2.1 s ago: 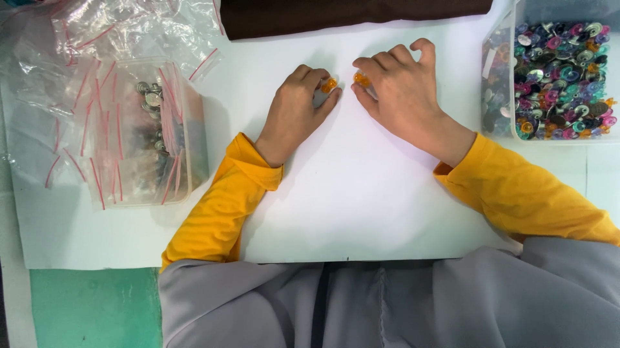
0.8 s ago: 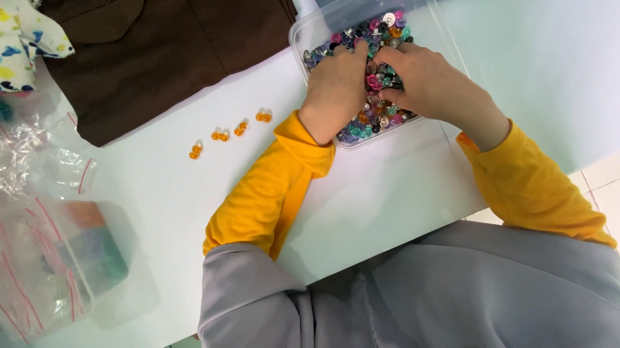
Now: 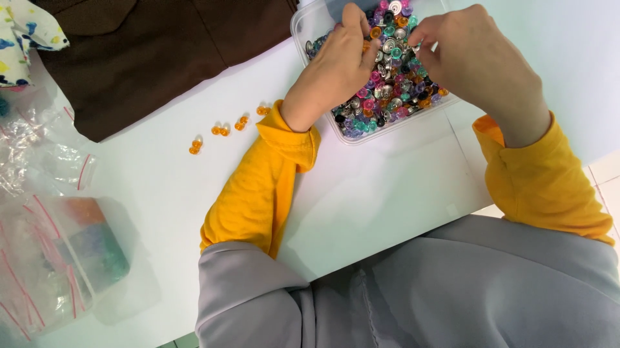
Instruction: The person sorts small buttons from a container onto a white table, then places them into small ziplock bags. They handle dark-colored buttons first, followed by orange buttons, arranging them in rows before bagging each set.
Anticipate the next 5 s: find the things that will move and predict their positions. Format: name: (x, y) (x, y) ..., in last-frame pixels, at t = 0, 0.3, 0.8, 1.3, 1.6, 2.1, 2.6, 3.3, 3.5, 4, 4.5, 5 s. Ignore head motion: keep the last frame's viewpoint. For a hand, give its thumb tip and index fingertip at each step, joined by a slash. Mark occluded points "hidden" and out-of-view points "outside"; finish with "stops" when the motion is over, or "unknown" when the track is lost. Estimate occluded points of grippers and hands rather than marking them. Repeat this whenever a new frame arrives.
small clear ziplock bag: (72, 167) (72, 167) (72, 167) (72, 167) (72, 167) (72, 167) (72, 167) (114, 172) (129, 173) (164, 163) (170, 155) (165, 148)
orange button: hidden (366, 58) (368, 42) (245, 95) (129, 177) (152, 179) stops
orange button: hidden hidden hidden (279, 94) (180, 178) (166, 179) (155, 179) stops
left hand: (376, 41)/(366, 38) (375, 68)/(369, 57) (375, 51)/(371, 46) (256, 96)/(251, 86) (148, 172)/(137, 169) (171, 177)/(148, 171) (145, 178)/(120, 165) (109, 176)/(97, 167) (138, 188)/(112, 185) (131, 198)/(72, 189) (129, 183)/(128, 182) (139, 180)/(133, 176)
right hand: (429, 47)/(414, 45) (406, 73)/(405, 78) (400, 56)/(400, 56) (283, 98)/(277, 94) (188, 178)/(178, 170) (171, 158)/(178, 160) (165, 153)/(162, 149) (147, 165)/(146, 161) (122, 195)/(130, 189) (134, 160)/(141, 169) (157, 144)/(167, 141) (137, 141)/(152, 139)

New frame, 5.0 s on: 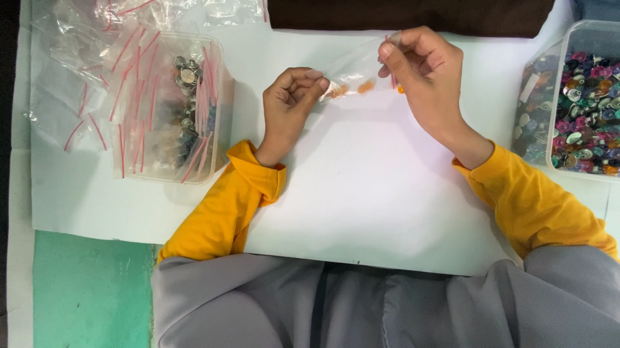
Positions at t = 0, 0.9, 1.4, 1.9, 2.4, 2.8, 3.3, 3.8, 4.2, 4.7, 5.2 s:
small clear ziplock bag: (358, 68) (336, 99) (338, 96) (310, 74) (295, 90) (330, 111) (315, 103) (308, 86) (330, 115) (309, 90) (329, 110)
orange button: (334, 94) (334, 94) (334, 94) (334, 94) (348, 64) (340, 97) (320, 124) (324, 113) (337, 136) (318, 119) (325, 137)
orange button: (342, 90) hidden hidden (344, 90) (354, 65) (345, 97) (322, 121) (325, 108) (340, 133) (320, 115) (329, 134)
pair of orange buttons: (365, 87) (365, 87) (365, 87) (365, 87) (365, 87) (365, 87) (365, 87) (361, 89) (344, 86) (326, 116) (334, 134)
pair of orange buttons: (400, 90) (400, 90) (400, 90) (400, 90) (400, 90) (400, 90) (400, 90) (400, 90) (400, 90) (400, 90) (382, 66)
left hand: (323, 83)/(318, 76) (355, 110)/(329, 70) (357, 109)/(328, 65) (329, 87)/(297, 46) (288, 82)/(293, 36) (326, 119)/(352, 97) (297, 81)/(340, 64) (279, 58)/(321, 48) (316, 97)/(352, 99) (283, 58)/(327, 52) (310, 80)/(352, 79)
right hand: (385, 46)/(387, 52) (340, 94)/(338, 93) (348, 85)/(346, 80) (347, 87)/(335, 81) (351, 69)/(347, 62) (346, 99)/(333, 93) (360, 62)/(350, 56) (369, 86)/(363, 91) (349, 87)/(335, 79) (392, 79)/(387, 66) (383, 69)/(373, 71)

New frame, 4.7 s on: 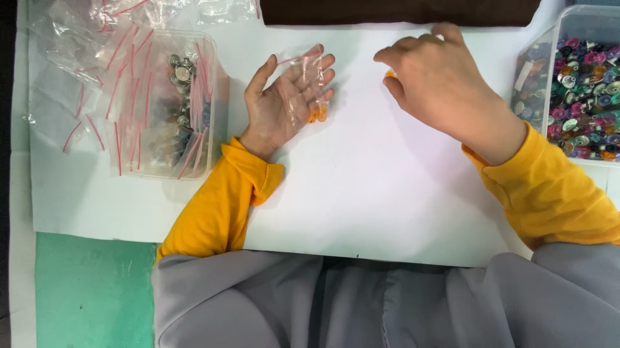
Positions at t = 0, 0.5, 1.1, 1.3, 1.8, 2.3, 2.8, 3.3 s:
small clear ziplock bag: (304, 89) (324, 108) (310, 92) (312, 92) (363, 116) (366, 94) stops
orange button: (313, 117) (320, 134) (315, 122) (316, 124) (354, 142) (360, 121) stops
orange button: (315, 113) (324, 131) (318, 119) (319, 120) (358, 139) (361, 116) stops
pair of orange buttons: (322, 114) (329, 131) (324, 119) (325, 121) (365, 140) (372, 122) stops
pair of orange buttons: (389, 74) (372, 61) (381, 71) (383, 75) (391, 84) (369, 115) stops
pair of orange buttons: (421, 83) (421, 83) (421, 83) (421, 83) (421, 83) (421, 83) (416, 55) (367, 109)
left hand: (276, 57)/(321, 51) (303, 79)/(346, 77) (285, 60)/(329, 57) (288, 62)/(333, 59) (354, 93)/(392, 99) (353, 56)/(398, 64) (351, 57)/(392, 61) (348, 55)/(393, 62)
right hand: (386, 76)/(381, 63) (375, 65)/(365, 67) (404, 109)/(389, 108) (425, 119)/(415, 127) (386, 91)/(379, 85) (427, 61)/(427, 58) (412, 66)/(414, 62) (440, 48)/(430, 33)

